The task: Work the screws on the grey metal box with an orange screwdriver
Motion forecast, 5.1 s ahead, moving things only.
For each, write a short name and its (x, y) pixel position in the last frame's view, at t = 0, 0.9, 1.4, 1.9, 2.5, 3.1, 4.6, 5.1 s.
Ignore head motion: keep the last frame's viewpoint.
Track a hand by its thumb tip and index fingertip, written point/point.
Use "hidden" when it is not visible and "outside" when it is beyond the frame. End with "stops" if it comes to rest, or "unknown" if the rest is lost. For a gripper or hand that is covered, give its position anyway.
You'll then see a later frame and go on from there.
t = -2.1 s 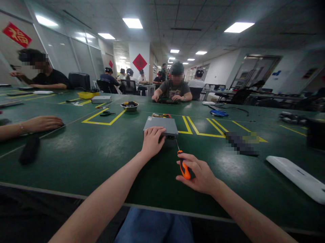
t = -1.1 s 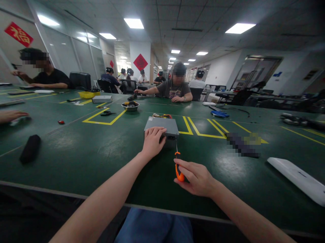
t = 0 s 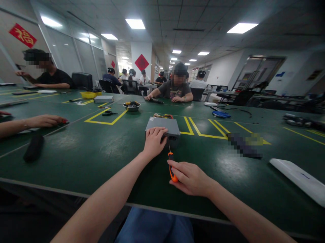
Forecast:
right hand: (168, 182)/(166, 173) (171, 177)/(162, 168) (167, 178)/(162, 168) (165, 179)/(162, 169) (166, 179)/(166, 169) (165, 183)/(164, 167) (163, 181)/(159, 169) (165, 178)/(163, 167)

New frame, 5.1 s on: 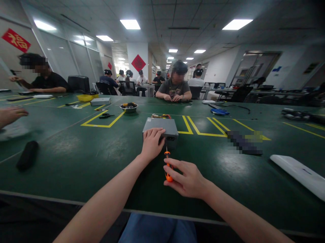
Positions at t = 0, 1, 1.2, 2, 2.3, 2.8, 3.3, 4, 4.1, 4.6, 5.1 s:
orange and black screwdriver: (168, 160) (168, 161) (167, 160) (178, 159) (183, 160) (180, 158) (184, 158) stops
right hand: (163, 181)/(161, 170) (162, 186)/(162, 171) (162, 183)/(159, 170) (176, 180)/(175, 168) (181, 177)/(179, 167) (178, 179)/(171, 165) (183, 180)/(177, 165) stops

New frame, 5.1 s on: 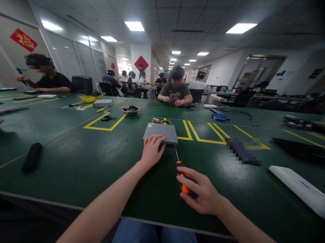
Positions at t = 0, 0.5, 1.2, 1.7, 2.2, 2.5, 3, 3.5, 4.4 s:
right hand: (181, 192)/(174, 179) (180, 193)/(174, 176) (179, 189)/(172, 175) (175, 191)/(171, 179) (173, 194)/(171, 179) (173, 194)/(167, 180) (172, 194)/(170, 180) (175, 190)/(176, 179) (171, 193)/(171, 181)

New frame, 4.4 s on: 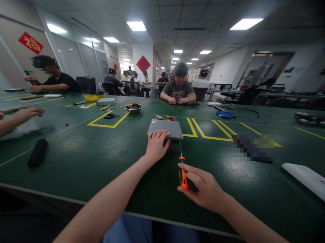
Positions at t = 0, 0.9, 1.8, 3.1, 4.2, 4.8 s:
orange and black screwdriver: (182, 166) (183, 166) (184, 167) (179, 165) (173, 165) (171, 165)
right hand: (179, 189)/(178, 176) (180, 188)/(176, 175) (180, 189)/(178, 173) (176, 183)/(172, 173) (172, 187)/(166, 174) (171, 188)/(162, 176)

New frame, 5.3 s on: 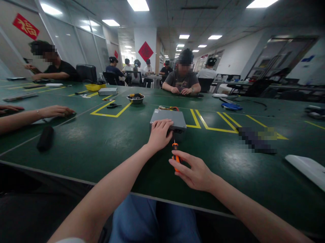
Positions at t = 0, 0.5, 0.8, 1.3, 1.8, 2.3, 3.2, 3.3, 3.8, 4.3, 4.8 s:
orange and black screwdriver: (176, 152) (175, 152) (174, 152) (174, 152) (175, 152) (176, 152) (176, 152) (178, 152) (179, 152) (182, 153) (193, 154)
right hand: (173, 171)/(167, 162) (172, 172)/(168, 164) (172, 173)/(166, 163) (172, 172)/(165, 163) (173, 171)/(168, 162) (172, 172)/(171, 161) (172, 173)/(169, 161) (173, 173)/(173, 160) (175, 171)/(174, 160) (178, 171)/(173, 159) (190, 170)/(184, 160)

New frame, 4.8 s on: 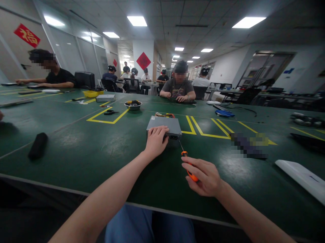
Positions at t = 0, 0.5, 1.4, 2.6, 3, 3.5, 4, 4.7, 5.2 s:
orange and black screwdriver: (187, 161) (185, 158) (186, 159) (184, 159) (183, 159) (182, 159) (180, 160) (185, 159) (177, 158)
right hand: (185, 176)/(178, 167) (184, 177)/(176, 164) (183, 177)/(182, 165) (182, 179)/(177, 166) (180, 180)/(174, 167) (180, 179)/(174, 167) (177, 180)/(174, 170) (182, 178)/(180, 170) (175, 177)/(173, 168)

